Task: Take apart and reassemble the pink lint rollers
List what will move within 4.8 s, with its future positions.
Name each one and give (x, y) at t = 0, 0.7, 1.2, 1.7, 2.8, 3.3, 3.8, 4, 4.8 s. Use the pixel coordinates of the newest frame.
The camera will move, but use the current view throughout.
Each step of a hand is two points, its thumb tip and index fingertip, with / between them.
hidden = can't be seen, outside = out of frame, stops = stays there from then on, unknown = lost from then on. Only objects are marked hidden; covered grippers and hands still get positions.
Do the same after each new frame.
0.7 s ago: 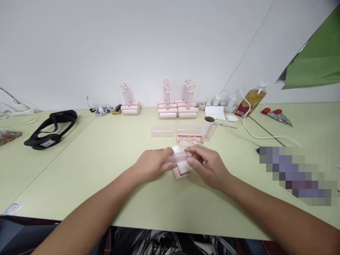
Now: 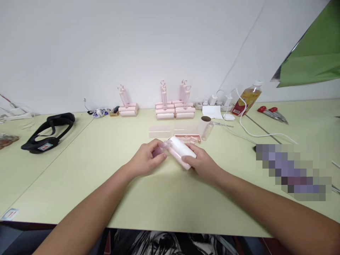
pink lint roller head with white roll: (181, 152) (182, 147) (181, 152) (181, 152) (151, 126) (158, 129) (161, 130) (161, 130) (146, 125)
translucent pink handle with heart loop: (160, 149) (167, 155) (168, 158) (168, 160) (148, 140) (154, 141) (155, 142) (156, 143) (148, 148)
translucent pink roller cover: (159, 132) (159, 132) (159, 132) (159, 132) hidden (160, 114) (161, 117) (160, 123) (146, 121)
left hand: (165, 155)/(163, 153) (172, 161)/(166, 158) (173, 164)/(173, 161) (174, 163)/(171, 163) (155, 140)/(155, 141) (160, 142)/(157, 145) (161, 144)/(159, 145) (162, 144)/(160, 145) (152, 132)/(153, 138)
right hand: (183, 157)/(179, 150) (187, 149)/(182, 146) (182, 159)/(177, 147) (180, 159)/(176, 146) unknown

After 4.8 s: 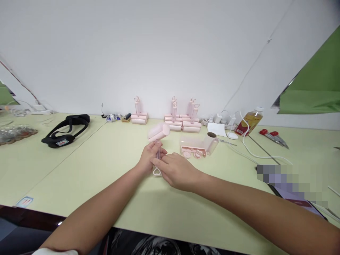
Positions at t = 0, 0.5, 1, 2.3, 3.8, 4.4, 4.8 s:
pink lint roller head with white roll: (159, 134) (156, 134) (157, 139) (194, 134) stops
translucent pink handle with heart loop: (158, 154) (157, 148) (162, 129) (197, 119) stops
translucent pink roller cover: (158, 130) (156, 132) (156, 141) (193, 131) stops
white adhesive roll: (209, 140) (209, 140) (209, 140) (209, 140) (172, 150) stops
left hand: (163, 141)/(162, 146) (158, 138)/(161, 143) (157, 138)/(162, 141) (163, 143)/(165, 143) (174, 155)/(171, 153) (175, 156)/(172, 151) (173, 154)/(171, 150)
right hand: (162, 170)/(153, 164) (162, 159)/(162, 166) (167, 121)/(169, 125) (199, 114)/(201, 112) (199, 153)/(200, 152) (216, 155)/(219, 158) (209, 153)/(209, 154)

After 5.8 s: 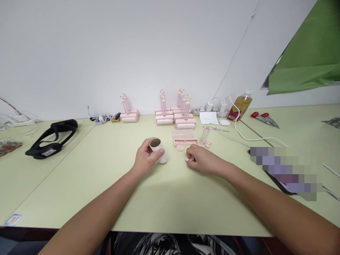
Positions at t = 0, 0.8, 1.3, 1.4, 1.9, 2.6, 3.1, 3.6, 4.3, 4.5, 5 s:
white adhesive roll: (158, 150) (166, 158) (165, 157) (166, 158) (165, 159) (168, 161) (168, 162) (167, 159) (163, 152) (160, 153) (170, 154)
round pink end cap: (188, 159) (180, 155) (182, 161) (181, 162) (182, 158) (178, 159) (178, 160) (176, 156) (168, 147) (161, 142) (159, 151)
round pink end cap: (180, 147) (180, 147) (180, 147) (180, 147) (180, 147) (180, 147) (180, 147) (180, 147) (180, 147) (180, 147) (186, 157)
left hand: (164, 149)/(159, 142) (170, 165)/(170, 155) (170, 164)/(169, 154) (170, 164)/(169, 155) (170, 166)/(170, 156) (175, 169)/(175, 157) (175, 170)/(175, 158) (173, 165)/(172, 154) (168, 155)/(165, 143) (164, 151)/(160, 139) (165, 153)/(156, 153)
right hand: (191, 161)/(192, 161) (181, 158)/(185, 159) (185, 165)/(181, 160) (186, 166)/(182, 162) (182, 163)/(180, 160) (179, 163)/(179, 157) (180, 164)/(179, 159) (182, 159)/(181, 152) (187, 156)/(182, 144) (189, 154)/(182, 146) (186, 159)/(184, 158)

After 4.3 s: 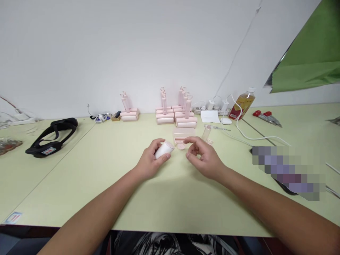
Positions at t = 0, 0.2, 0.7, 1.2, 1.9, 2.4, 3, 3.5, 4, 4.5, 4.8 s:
white adhesive roll: (164, 150) (160, 152) (171, 153) (170, 156) (170, 156) (171, 151) (170, 147) (161, 145) (158, 142) (152, 140) (154, 141)
pink roller frame: (183, 141) (183, 141) (183, 141) (183, 141) (183, 141) (183, 141) (183, 141) (183, 141) (185, 142) (174, 152) (174, 152)
round pink end cap: (169, 146) (161, 141) (159, 150) (158, 158) (159, 160) (159, 156) hidden hidden hidden hidden hidden
round pink end cap: (181, 147) (181, 147) (186, 156) (189, 154) (182, 152) (180, 144) (178, 140) (164, 137) (159, 132) hidden hidden
left hand: (168, 154)/(165, 142) (164, 149)/(160, 138) (166, 152)/(157, 152) (166, 164)/(168, 156) (166, 165)/(168, 156) (169, 163)/(168, 153) (169, 159)/(167, 150) (166, 152)/(162, 148) (164, 146)/(159, 148) (153, 137)/(156, 145) (156, 138)/(159, 149)
right hand: (188, 154)/(183, 143) (189, 153)/(183, 145) (187, 158)/(184, 157) (189, 157)/(191, 156) (183, 155)/(180, 148) (188, 151)/(192, 139) (185, 159)/(196, 129) (183, 155)/(181, 139) (195, 151)/(196, 151) (190, 156)/(186, 154) (188, 152)/(182, 147)

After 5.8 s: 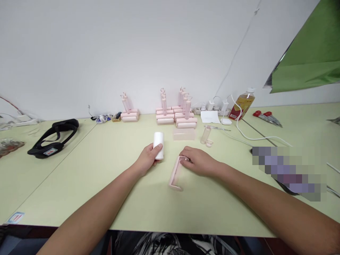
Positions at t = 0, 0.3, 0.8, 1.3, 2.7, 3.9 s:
white adhesive roll: (158, 145) (159, 145) (165, 154) (169, 158) (172, 163) (171, 164)
pink roller frame: (175, 172) (178, 170) (176, 170) (174, 168) (177, 160) (176, 161)
left hand: (163, 144)/(160, 152) (163, 144)/(160, 152) (170, 151)/(166, 157) (173, 160)/(174, 161) (180, 179)/(172, 159) (180, 178)/(171, 161)
right hand: (182, 161)/(183, 162) (184, 157)/(188, 157) (178, 154)/(179, 159) (180, 155)/(179, 157) (178, 173)/(185, 170) (176, 172)/(183, 170)

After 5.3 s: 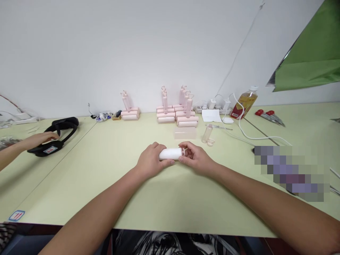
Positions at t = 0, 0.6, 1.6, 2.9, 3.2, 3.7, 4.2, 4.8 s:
white adhesive roll: (171, 154) (171, 152) (171, 150) (167, 147) (165, 146) (162, 147) stops
pink roller frame: (176, 158) (176, 157) (173, 158) (172, 151) (170, 150) (166, 152) stops
translucent pink handle tube: (207, 133) (207, 133) (207, 133) (207, 133) (207, 134) (202, 134) (177, 167) (174, 154)
pink handle cap with heart loop: (211, 142) (211, 142) (211, 142) (211, 142) (211, 142) (204, 142) (199, 145) (189, 151)
left hand: (174, 161)/(167, 153) (173, 159)/(167, 152) (167, 150)/(162, 140) (170, 158)/(167, 144) (166, 154)/(163, 144) (163, 151)/(160, 147) (183, 171)/(181, 164) (170, 158)/(166, 156)
right hand: (179, 159)/(178, 149) (179, 157)/(178, 149) (182, 148)/(181, 139) (191, 142)/(191, 138) (207, 130)/(214, 121) (196, 141)/(201, 143) unknown

